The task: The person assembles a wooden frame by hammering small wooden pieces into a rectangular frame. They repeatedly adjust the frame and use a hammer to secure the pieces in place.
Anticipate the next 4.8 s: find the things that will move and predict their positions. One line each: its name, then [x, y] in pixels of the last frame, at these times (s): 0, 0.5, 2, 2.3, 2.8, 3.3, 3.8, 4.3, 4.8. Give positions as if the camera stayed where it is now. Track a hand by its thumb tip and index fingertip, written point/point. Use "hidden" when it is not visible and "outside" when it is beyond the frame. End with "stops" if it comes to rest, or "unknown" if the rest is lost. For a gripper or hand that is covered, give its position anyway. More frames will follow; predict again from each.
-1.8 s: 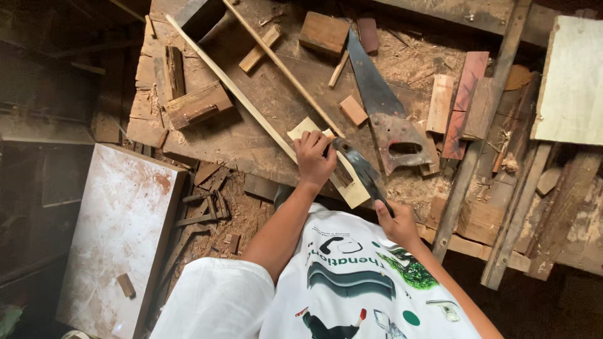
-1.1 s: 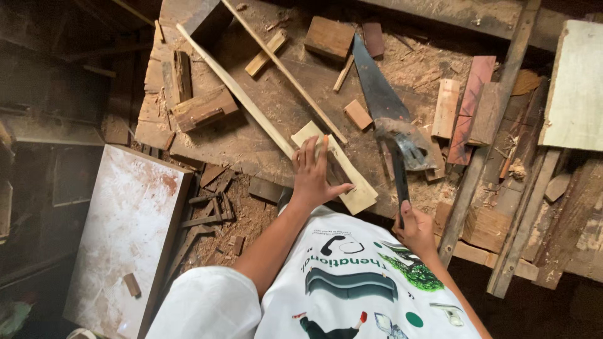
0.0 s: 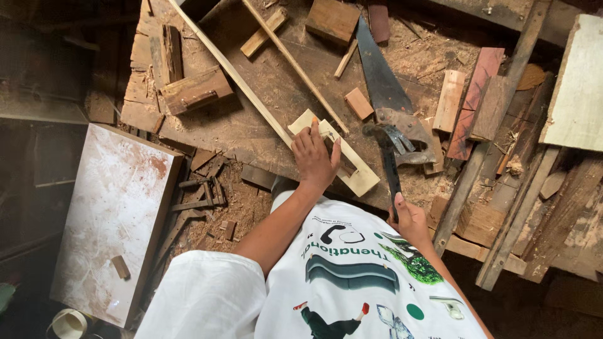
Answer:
black claw hammer: [389, 163] [374, 166] [373, 172] [374, 173] [365, 170] [371, 173] [365, 172] [400, 156] [377, 172]
right hand: [400, 198]/[392, 218] [389, 200]/[391, 218] [381, 201]/[383, 211] [383, 201]/[385, 213] [380, 199]/[386, 215] [380, 200]/[383, 212] [380, 202]/[384, 212] [408, 200]/[399, 220] [385, 201]/[387, 214]

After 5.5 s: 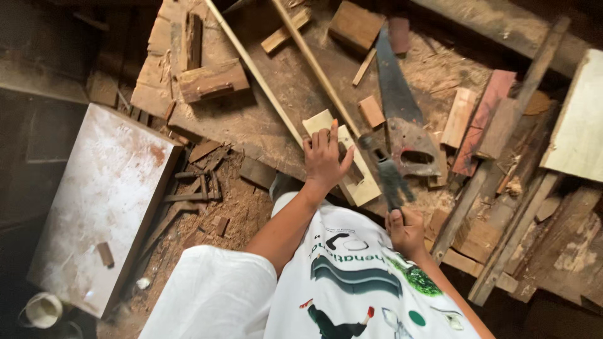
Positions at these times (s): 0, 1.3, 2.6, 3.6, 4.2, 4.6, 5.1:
black claw hammer: [387, 176] [382, 172] [378, 166] [369, 171] [369, 169] [394, 158] [404, 164]
left hand: [354, 150]/[336, 123] [356, 152]/[335, 122] [352, 150]/[336, 121] [350, 153]/[335, 121] [351, 150]/[335, 122] [359, 156]/[333, 124] [351, 187]/[338, 129]
right hand: [393, 210]/[392, 225] [393, 208]/[390, 230] [388, 203]/[388, 220] [384, 203]/[392, 222] [384, 200]/[390, 222] [400, 200]/[393, 220] [408, 201]/[398, 224]

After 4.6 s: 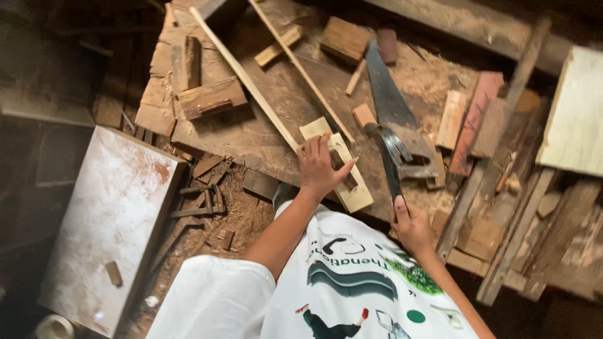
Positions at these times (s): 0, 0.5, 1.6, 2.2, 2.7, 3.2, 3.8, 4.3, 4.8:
black claw hammer: [389, 163] [400, 168] [391, 177] [382, 174] [368, 170] [376, 168] [359, 170] [372, 165] [366, 166]
left hand: [355, 164]/[327, 135] [350, 195]/[332, 139] [349, 188]/[328, 135] [353, 184]/[332, 140] [353, 184]/[332, 141] [353, 185]/[333, 142] [352, 186]/[332, 145] [354, 189]/[328, 138] [347, 172]/[315, 135]
right hand: [399, 204]/[395, 225] [407, 205]/[400, 228] [402, 209]/[399, 234] [395, 208]/[392, 232] [385, 203]/[387, 226] [389, 200]/[391, 225] [375, 197]/[382, 210] [386, 196]/[390, 222] [384, 199]/[387, 224]

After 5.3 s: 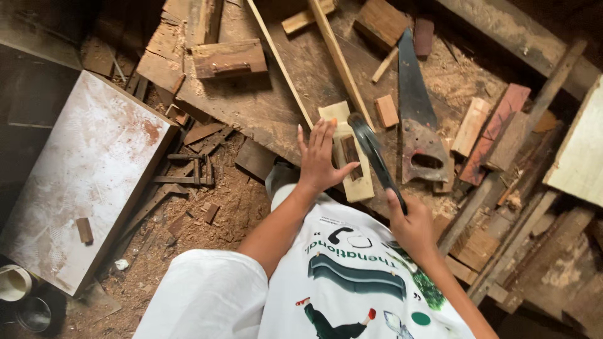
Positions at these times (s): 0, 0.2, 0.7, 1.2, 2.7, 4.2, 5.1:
black claw hammer: [374, 157] [371, 152] [376, 153] [380, 155] [388, 165] [369, 172] [395, 169]
left hand: [358, 164]/[333, 121] [359, 162]/[333, 121] [358, 164]/[333, 122] [359, 164]/[333, 124] [363, 170]/[337, 131] [360, 168]/[340, 133] [358, 166]/[337, 126]
right hand: [390, 189]/[393, 207] [389, 189]/[400, 212] [390, 187]/[402, 215] [394, 190]/[400, 209] [403, 204]/[401, 230] [386, 205]/[396, 220] [402, 210]/[396, 234]

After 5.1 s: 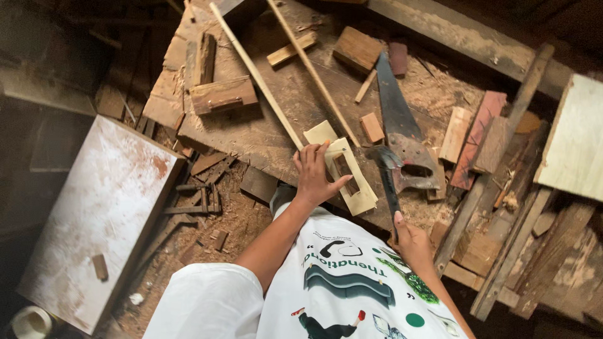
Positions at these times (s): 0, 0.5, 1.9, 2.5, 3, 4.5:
black claw hammer: [386, 179] [375, 174] [358, 167] [346, 171] [344, 174] [349, 172]
left hand: [350, 178]/[326, 143] [348, 177]/[325, 145] [338, 167]/[316, 140] stops
right hand: [397, 218]/[395, 242] [389, 207]/[388, 232] [379, 196]/[388, 220] [371, 200]/[384, 218] [366, 205]/[379, 221] [362, 210]/[367, 226]

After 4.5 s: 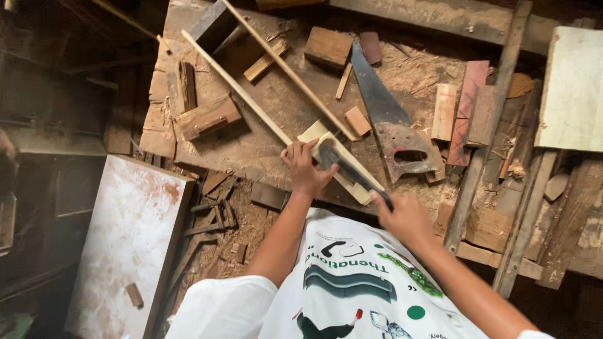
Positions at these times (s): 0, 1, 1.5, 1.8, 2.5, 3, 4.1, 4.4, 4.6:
black claw hammer: [350, 169] [341, 193] [347, 186] [347, 181] [342, 185] [338, 200] [348, 185] [343, 190] [350, 175]
right hand: [370, 204]/[380, 218] [368, 206]/[379, 213] [371, 206]/[388, 213] [372, 207]/[383, 218] [369, 207]/[380, 209] [368, 209]/[379, 212] [376, 202]/[387, 208] [370, 204]/[380, 213] [374, 201]/[386, 213]

